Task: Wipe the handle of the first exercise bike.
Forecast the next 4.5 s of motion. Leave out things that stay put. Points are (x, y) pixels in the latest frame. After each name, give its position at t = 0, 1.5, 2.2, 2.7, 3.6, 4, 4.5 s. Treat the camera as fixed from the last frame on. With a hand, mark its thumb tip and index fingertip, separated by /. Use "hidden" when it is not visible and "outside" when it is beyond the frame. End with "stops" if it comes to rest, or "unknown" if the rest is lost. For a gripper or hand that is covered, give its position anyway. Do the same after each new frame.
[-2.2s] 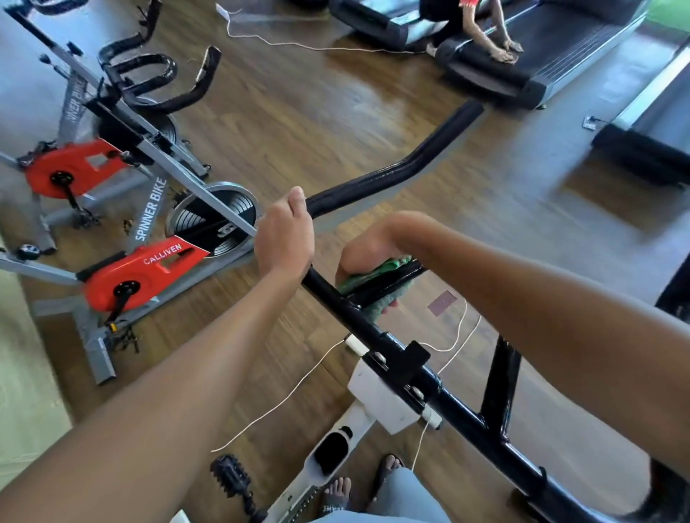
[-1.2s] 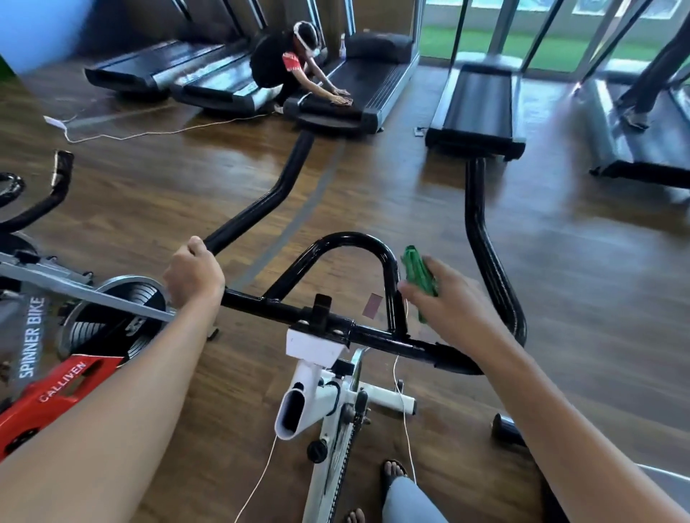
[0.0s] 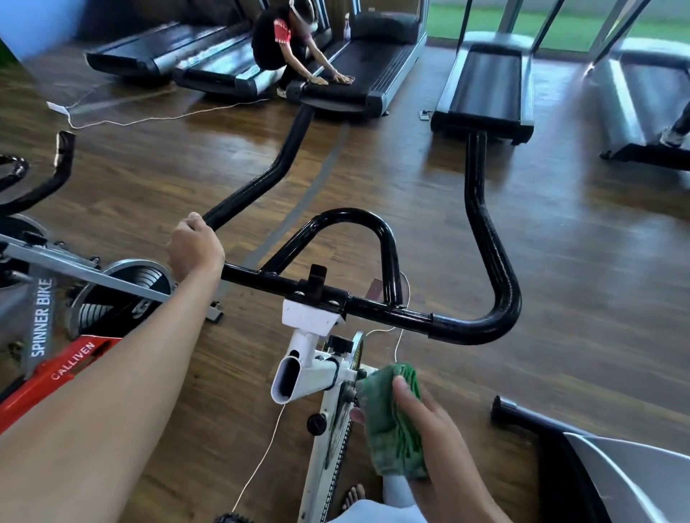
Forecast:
green checked cloth: (392, 421) (382, 388) (430, 310) (493, 287) (480, 156) (496, 180) (471, 225)
left hand: (188, 213)/(194, 223) (192, 217)/(196, 225) (192, 221)/(196, 229) (295, 179)/(287, 173) (389, 226)/(382, 220) stops
right hand: (391, 381)/(374, 372) (415, 348)/(360, 353) (434, 328)/(433, 300) (488, 296)/(503, 256) (467, 153)/(491, 143) (486, 159)/(464, 192) (488, 175)/(456, 209)

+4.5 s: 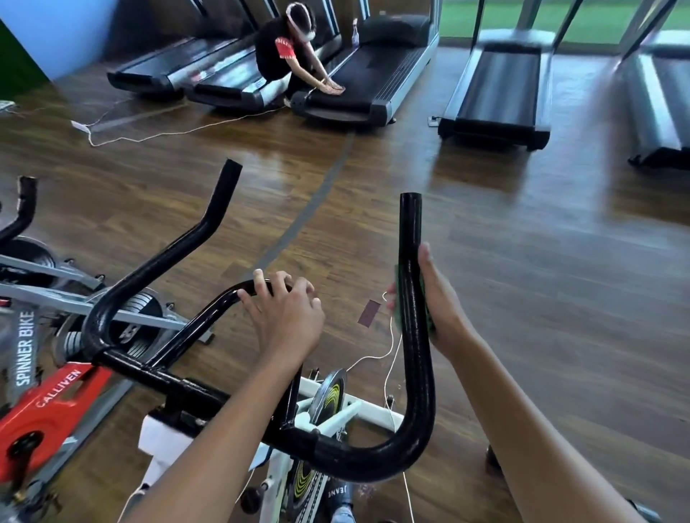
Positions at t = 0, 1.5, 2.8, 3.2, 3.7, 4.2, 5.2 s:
green checked cloth: (403, 300) (436, 272) hidden (392, 210) (399, 350) (376, 428) (387, 194)
left hand: (314, 295)/(311, 288) (400, 241)/(400, 254) (394, 207)/(395, 212) (400, 189)/(402, 208) (419, 340)/(411, 361) (397, 441)/(351, 450) (400, 187)/(397, 198)
right hand: (419, 246)/(392, 276) (425, 256)/(409, 251) (415, 209)/(416, 199) (417, 207)/(418, 197) (416, 207)/(415, 199) (423, 210)/(419, 199) (473, 203)/(467, 205)

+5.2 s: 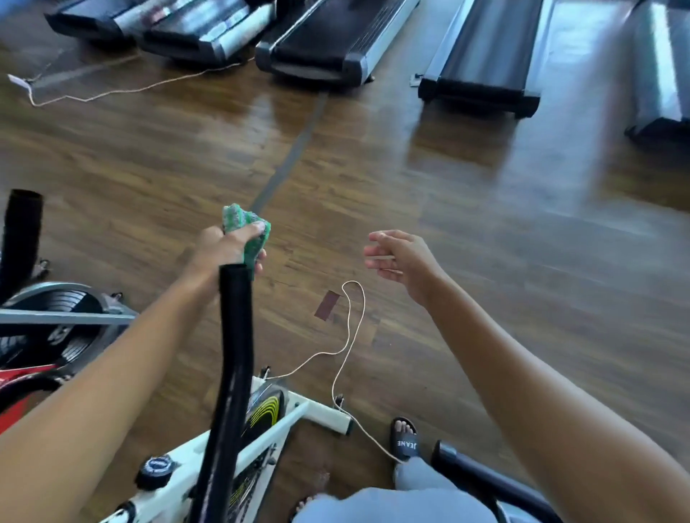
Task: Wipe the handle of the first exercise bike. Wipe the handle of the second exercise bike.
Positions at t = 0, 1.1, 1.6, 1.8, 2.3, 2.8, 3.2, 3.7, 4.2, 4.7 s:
green checked cloth: (247, 234) (147, 181) (17, 167) outside outside (15, 283) outside outside outside outside
left hand: (265, 223)/(263, 239) (151, 160)/(158, 171) outside outside outside outside outside outside outside/(52, 416) outside/(49, 413)
right hand: (376, 235)/(369, 237) (192, 168)/(194, 176) outside outside outside outside/(1, 307) outside outside outside outside

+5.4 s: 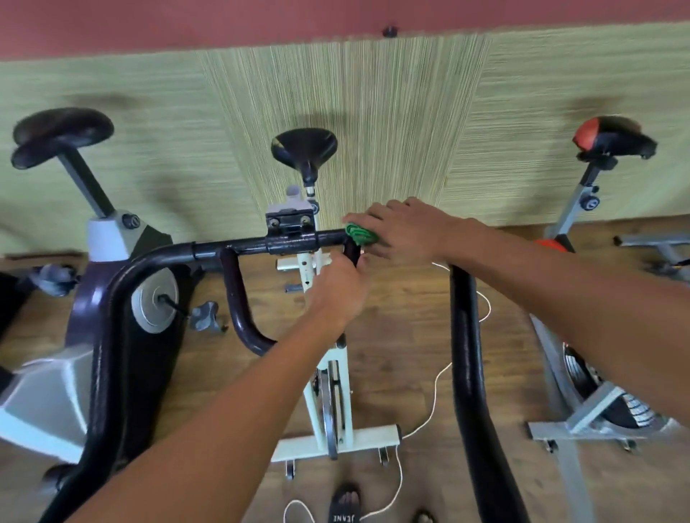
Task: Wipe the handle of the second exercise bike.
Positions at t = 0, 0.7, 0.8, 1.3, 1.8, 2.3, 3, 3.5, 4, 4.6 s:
green checked cloth: (362, 234) (437, 216) (445, 219) (480, 277) (505, 459) (471, 415) (462, 334) (389, 227) (372, 231) (457, 251)
right hand: (363, 242)/(344, 209) (429, 210)/(430, 238) (440, 210)/(430, 248) (460, 270)/(449, 284) (476, 400)/(471, 440) (461, 426)/(478, 410) (448, 353)/(472, 304) (369, 244)/(383, 197) (364, 237)/(359, 221) (448, 259)/(467, 253)

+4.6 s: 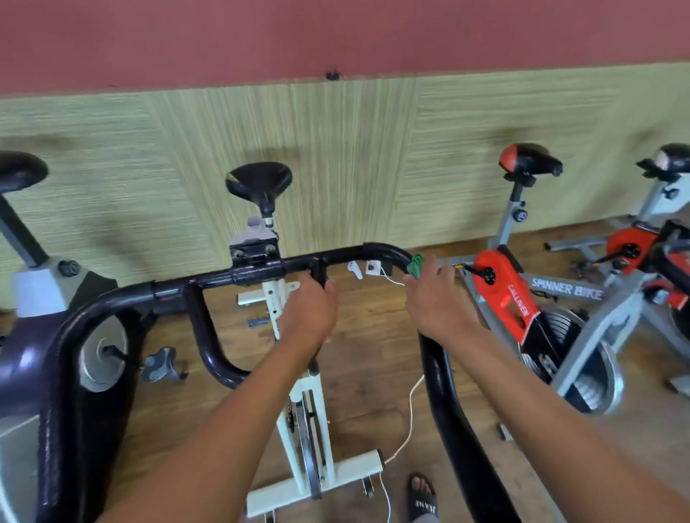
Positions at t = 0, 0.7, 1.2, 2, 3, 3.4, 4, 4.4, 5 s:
green checked cloth: (416, 266) (506, 510) (439, 353) (376, 323) (394, 278) (405, 318) (438, 499) (467, 512) (435, 391)
left hand: (329, 276)/(315, 289) (328, 280)/(313, 286) (385, 284)/(409, 297) (362, 286)/(376, 295) (398, 251)/(417, 269) (418, 265)/(406, 295) (455, 389)/(459, 440) (457, 416)/(490, 463) (405, 331)/(473, 366)
right hand: (409, 274)/(425, 268) (444, 406)/(445, 453) (418, 332)/(408, 318) (390, 247)/(384, 257) (403, 236)/(391, 234) (410, 260)/(390, 247) (403, 279)/(391, 246) (402, 279)/(391, 249) (406, 258)/(384, 247)

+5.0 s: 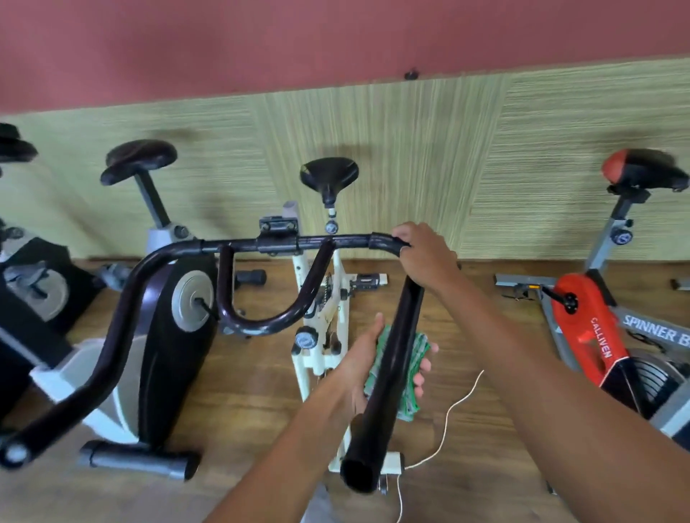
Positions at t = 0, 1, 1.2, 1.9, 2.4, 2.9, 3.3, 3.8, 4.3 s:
green checked cloth: (397, 372) (364, 252) (365, 253) (394, 312) (386, 405) (308, 347) (276, 186) (350, 266) (321, 272)
left hand: (385, 313)/(438, 358) (357, 243)/(365, 230) (358, 243)/(370, 238) (412, 268)/(429, 286) (383, 347)/(421, 392) (336, 316)/(340, 324) (279, 164)/(288, 170) (261, 190)/(261, 189) (209, 235)/(191, 251)
right hand: (406, 249)/(389, 236) (407, 250)/(398, 230) (405, 251)/(397, 231) (408, 247)/(402, 230) (408, 246)/(402, 235) (347, 228)/(344, 229) (304, 137)/(265, 168) (345, 235)/(358, 241) (322, 255)/(307, 280)

